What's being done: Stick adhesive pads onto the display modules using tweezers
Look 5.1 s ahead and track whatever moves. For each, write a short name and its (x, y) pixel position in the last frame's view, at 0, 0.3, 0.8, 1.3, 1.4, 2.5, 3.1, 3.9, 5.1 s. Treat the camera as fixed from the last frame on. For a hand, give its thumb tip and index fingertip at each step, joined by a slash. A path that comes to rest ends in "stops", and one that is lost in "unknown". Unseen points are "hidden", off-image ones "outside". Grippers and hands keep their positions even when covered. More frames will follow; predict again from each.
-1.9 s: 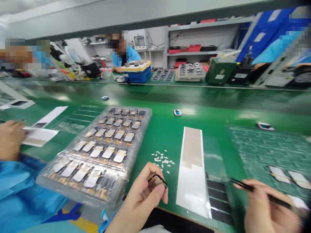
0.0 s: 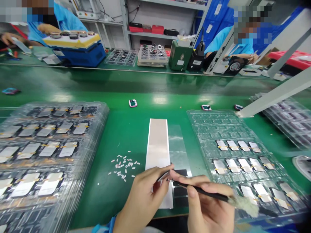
black tweezers: (214, 195) (213, 198) (203, 193) (202, 191) (202, 191) stops
display module: (164, 176) (162, 175) (160, 168) (160, 168) (160, 168) (160, 166) stops
black adhesive pad: (170, 179) (165, 175) (160, 171) hidden hidden hidden hidden hidden hidden
left hand: (165, 177)/(175, 168) (163, 175)/(173, 158) (160, 174)/(165, 150) (160, 173)/(164, 150) (159, 173)/(164, 150) (160, 172)/(163, 148) (160, 170)/(163, 148) stops
right hand: (194, 185)/(205, 192) (188, 183)/(199, 190) (180, 177)/(191, 185) (179, 176)/(189, 182) (179, 176)/(189, 182) (177, 176)/(189, 182) (179, 176)/(189, 181) (176, 176)/(188, 182) (176, 175)/(188, 181)

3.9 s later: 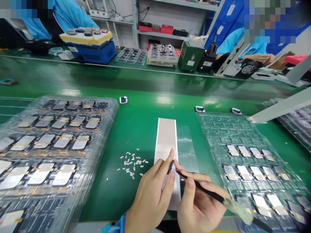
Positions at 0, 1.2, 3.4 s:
black tweezers: (217, 197) (217, 196) (201, 191)
left hand: (171, 172)/(175, 149) (168, 170)/(174, 149) (172, 174)/(180, 156)
right hand: (189, 178)/(204, 186) (189, 177)/(203, 185) (183, 181)/(190, 178)

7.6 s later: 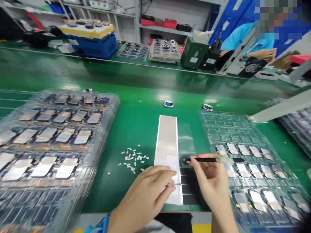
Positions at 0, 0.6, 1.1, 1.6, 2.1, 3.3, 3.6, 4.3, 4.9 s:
black tweezers: (211, 160) (208, 162) (211, 161) (212, 174) (219, 191) (207, 180) (207, 180) (206, 183) (208, 183)
display module: (171, 184) (180, 183) (182, 183) (172, 170) (168, 171) (164, 165) (164, 165) (163, 165) (164, 167)
black adhesive pad: hidden (180, 164) (181, 164) (180, 176) (172, 172) hidden hidden hidden hidden
left hand: (171, 186)/(177, 185) (178, 185)/(185, 186) (177, 184)/(184, 185) (167, 171)/(166, 180) (169, 171)/(180, 155) (164, 168)/(171, 145) (163, 167)/(171, 144) (164, 169)/(171, 145) (163, 166)/(172, 147)
right hand: (193, 161)/(200, 156) (193, 162)/(199, 160) (196, 161)/(203, 160) (200, 173)/(204, 172) (194, 177)/(205, 183) (183, 170)/(194, 174) (183, 170)/(193, 174) (181, 171)/(191, 175) (185, 172)/(195, 178)

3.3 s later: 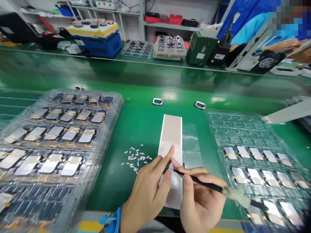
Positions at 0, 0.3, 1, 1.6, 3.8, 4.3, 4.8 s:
display module: (4, 201) (4, 201) (4, 201) (4, 201) hidden (96, 219) (181, 195)
left hand: (168, 170)/(175, 146) (167, 170)/(175, 145) (168, 171)/(175, 146) (166, 168)/(176, 148) outside/(3, 205) (2, 210)/(19, 201) (184, 199)/(182, 194)

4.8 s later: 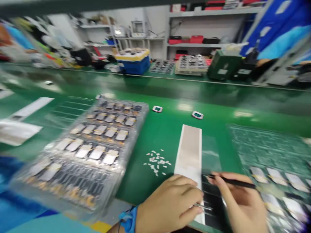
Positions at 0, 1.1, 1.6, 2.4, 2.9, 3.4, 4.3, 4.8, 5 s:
black tweezers: hidden (238, 181) (250, 184) (253, 206) (254, 212) (254, 218) (241, 208) stops
display module: (202, 206) (207, 194) (206, 193) (189, 180) hidden hidden (189, 177) stops
black adhesive pad: hidden (205, 177) (211, 176) (200, 183) hidden hidden hidden hidden hidden
left hand: (204, 212)/(203, 206) (200, 198)/(204, 205) (200, 195)/(205, 202) (191, 182)/(197, 180) unknown

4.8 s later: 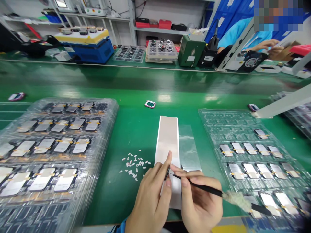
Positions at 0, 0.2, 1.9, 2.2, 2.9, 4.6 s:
black tweezers: (215, 192) (215, 192) (197, 186) (199, 193) (205, 209) (273, 153)
display module: (167, 173) (168, 173) (172, 176) (171, 172) (177, 184) (251, 134)
left hand: (167, 178)/(170, 153) (167, 177)/(171, 153) (171, 180)/(177, 156) (172, 176)/(177, 157) (181, 182)/(179, 189) unknown
right hand: (186, 179)/(192, 182) (185, 178)/(191, 181) (181, 183)/(182, 176) unknown

